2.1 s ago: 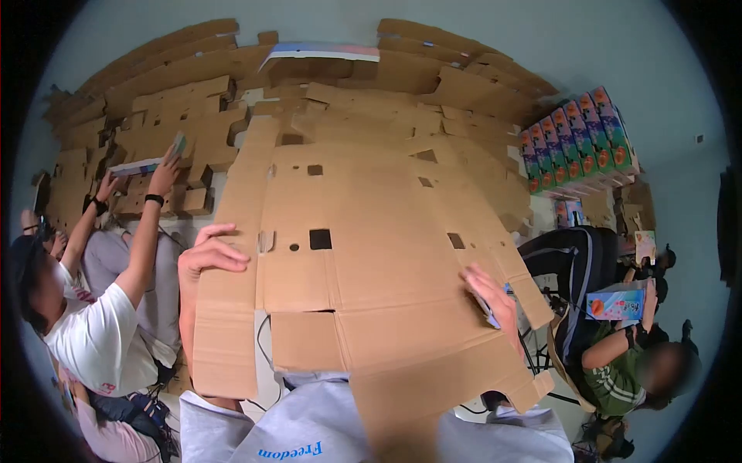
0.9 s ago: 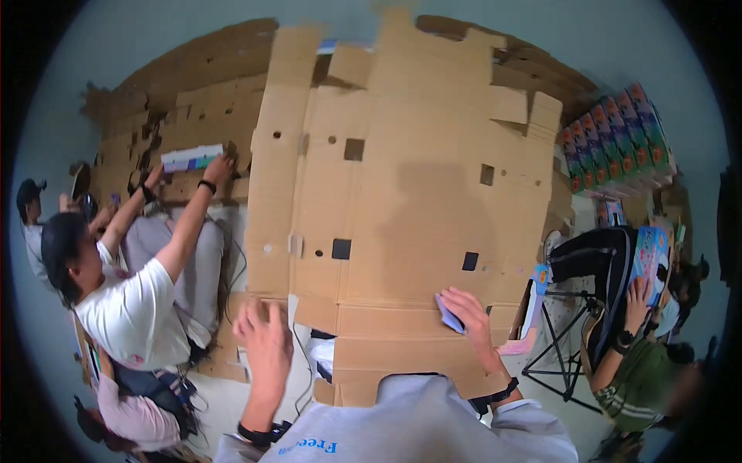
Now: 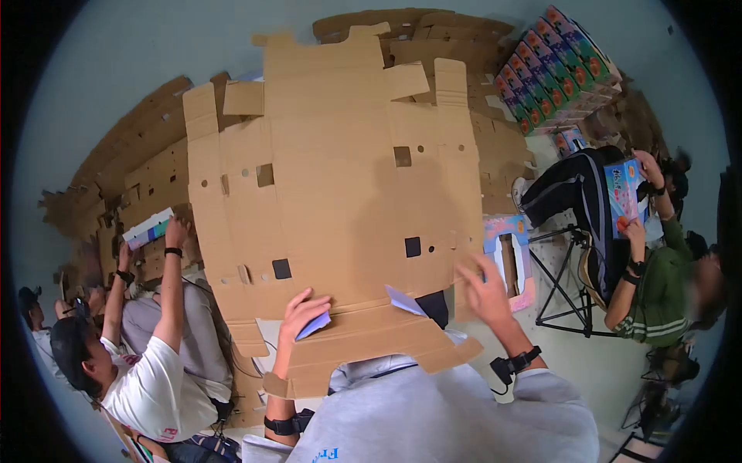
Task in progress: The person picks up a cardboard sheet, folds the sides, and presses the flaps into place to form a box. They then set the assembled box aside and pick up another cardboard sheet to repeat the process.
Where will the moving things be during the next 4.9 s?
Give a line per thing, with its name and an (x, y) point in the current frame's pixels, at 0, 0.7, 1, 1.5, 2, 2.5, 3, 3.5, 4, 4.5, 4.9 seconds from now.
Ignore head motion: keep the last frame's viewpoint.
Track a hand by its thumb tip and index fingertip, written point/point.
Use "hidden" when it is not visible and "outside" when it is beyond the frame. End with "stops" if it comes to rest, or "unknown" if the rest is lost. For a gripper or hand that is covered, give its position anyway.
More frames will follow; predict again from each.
printed cardboard peach box blank: (339, 203) (331, 203) (333, 205) (320, 209) (301, 209) (331, 215) (342, 217) (342, 216) (341, 215) (333, 209) (335, 206)
left hand: (327, 324)/(328, 307) (334, 336)/(328, 297) (332, 334)/(330, 298) (258, 325)/(239, 297) (246, 356)/(231, 322) (319, 351)/(352, 318) (352, 339)/(350, 337) (345, 336)/(354, 323) (330, 359)/(327, 334) (312, 312)/(268, 277) (298, 309)/(277, 270)
right hand: (469, 284)/(461, 265) (481, 275)/(485, 247) (424, 306)/(432, 304) (383, 294)/(379, 279) (383, 283)/(382, 226) (387, 281)/(382, 231) (390, 282)/(384, 233) (384, 272)/(413, 208) (388, 267)/(412, 211) (451, 245)/(434, 235) (428, 253)/(429, 228)

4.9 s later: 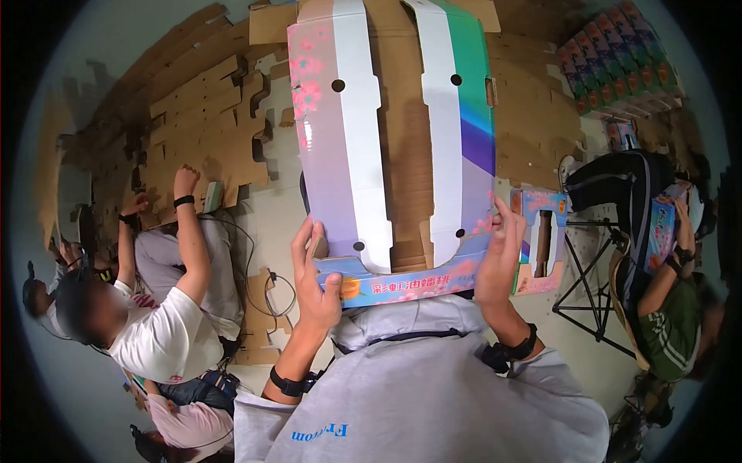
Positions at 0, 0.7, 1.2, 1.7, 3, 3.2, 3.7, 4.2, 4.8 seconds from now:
printed cardboard peach box blank: (400, 156) (400, 153) (450, 159) (474, 160) (409, 200) (410, 197) (429, 220) (451, 247) (427, 222)
left hand: (340, 274)/(317, 222) (328, 264)/(323, 223) (355, 289)/(346, 246) (358, 331)/(372, 297) (410, 315)/(388, 312) (410, 311)/(404, 303) (391, 137)/(380, 97) (408, 158)/(389, 152) (300, 91)/(322, 86)
right hand: (498, 231)/(498, 200) (478, 211)/(491, 183) (479, 270)/(500, 247) (513, 294)/(534, 237) (432, 293)/(444, 293) (434, 286)/(442, 280) (461, 137)/(472, 99) (506, 154)/(516, 140) (514, 80)/(493, 62)

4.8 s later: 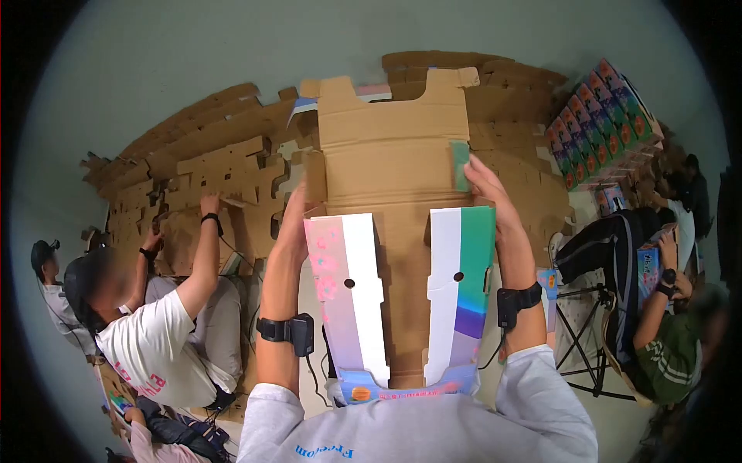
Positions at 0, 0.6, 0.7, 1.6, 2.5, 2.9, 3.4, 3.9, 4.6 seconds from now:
printed cardboard peach box blank: (402, 278) (398, 297) (398, 298) (402, 293) (397, 283) (399, 283) (398, 279) (398, 275) (399, 268)
left hand: (317, 176)/(332, 174) (283, 221)/(311, 223) (295, 218)/(308, 224) (331, 212)/(348, 205) (328, 203)/(345, 199) (313, 227)/(318, 208) (329, 251)/(327, 227) (330, 254)/(330, 231) (305, 203)/(317, 206)
right hand: (467, 166)/(456, 154) (482, 193)/(452, 197) (468, 207)/(453, 196) (472, 203)/(480, 216) (478, 201)/(479, 214) (476, 235)/(468, 229) (467, 243)/(467, 224) (467, 239)/(469, 222) (496, 187)/(484, 191)

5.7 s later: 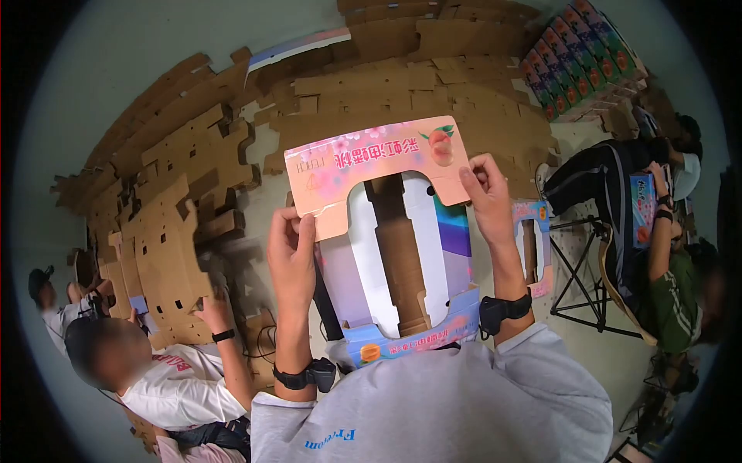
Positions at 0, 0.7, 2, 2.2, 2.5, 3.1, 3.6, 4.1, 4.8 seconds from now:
printed cardboard peach box blank: (392, 237) (393, 228) (393, 234) (390, 232) (391, 234) (387, 234) (433, 224) (487, 253) (516, 276)
left hand: (308, 214)/(309, 217) (381, 237)/(374, 193) (390, 278)/(390, 241) (380, 281)/(383, 247) (377, 280)/(382, 255) (332, 283)/(345, 257) (325, 259)/(319, 230) (314, 264)/(308, 238) (271, 277)/(256, 251)
right hand: (460, 167)/(467, 178) (413, 233)/(441, 171) (422, 233)/(423, 207) (429, 242)/(432, 216) (429, 235)/(432, 221) (417, 287)/(427, 279) (446, 253)/(460, 264) (500, 264)/(491, 278) (522, 265)/(541, 258)

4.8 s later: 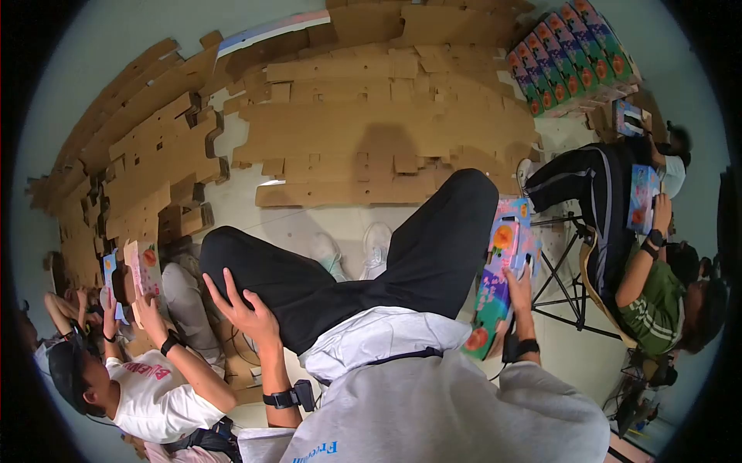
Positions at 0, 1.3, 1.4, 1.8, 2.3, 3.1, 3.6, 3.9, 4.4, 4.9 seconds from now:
printed cardboard peach box blank: (496, 275) (499, 233) stops
printed cardboard peach box blank: (377, 150) (377, 150) (377, 150) (376, 152) (408, 81) (359, 136) (373, 193) (354, 212) (349, 208) (359, 211)
left hand: (243, 294)/(225, 267) (229, 309)/(209, 292) (228, 310)/(205, 298) (233, 319)/(210, 306) (264, 287)/(259, 265) (307, 316)/(329, 290) (235, 325)/(237, 292) (256, 344)/(249, 316) (291, 343)/(281, 330) (315, 337)/(314, 307)
right hand: (504, 269)/(524, 261) (414, 210)/(419, 208) (417, 197)/(416, 201) (402, 175)/(399, 179) (498, 175)/(462, 168) (466, 267)/(461, 263) (448, 284)/(450, 276) (425, 283)/(427, 280) (459, 290)/(460, 289) (441, 281)/(441, 282)

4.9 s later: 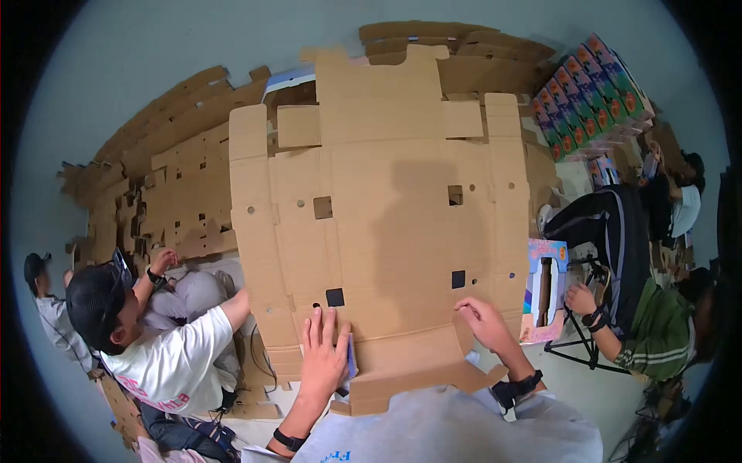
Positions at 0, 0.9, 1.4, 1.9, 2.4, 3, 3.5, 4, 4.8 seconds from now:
printed cardboard peach box blank: (391, 243) (379, 239) (371, 235) (374, 233) (369, 235) (366, 243) (368, 243) (364, 243) (369, 234)
left hand: (339, 353)/(343, 324) (331, 352)/(351, 324) (329, 354)/(352, 323) (342, 342)/(355, 324) (329, 352)/(333, 325) (244, 364)/(250, 344) (253, 389)/(261, 361) (264, 362)/(261, 341) (393, 350)/(425, 337)
right hand: (459, 310)/(459, 311) (519, 326)/(516, 299) (495, 326)/(497, 296) (457, 361)/(468, 336) (414, 339)/(415, 327) (428, 323)/(455, 273) (433, 318)/(455, 277) (430, 319)/(452, 280) (429, 311)/(467, 260)

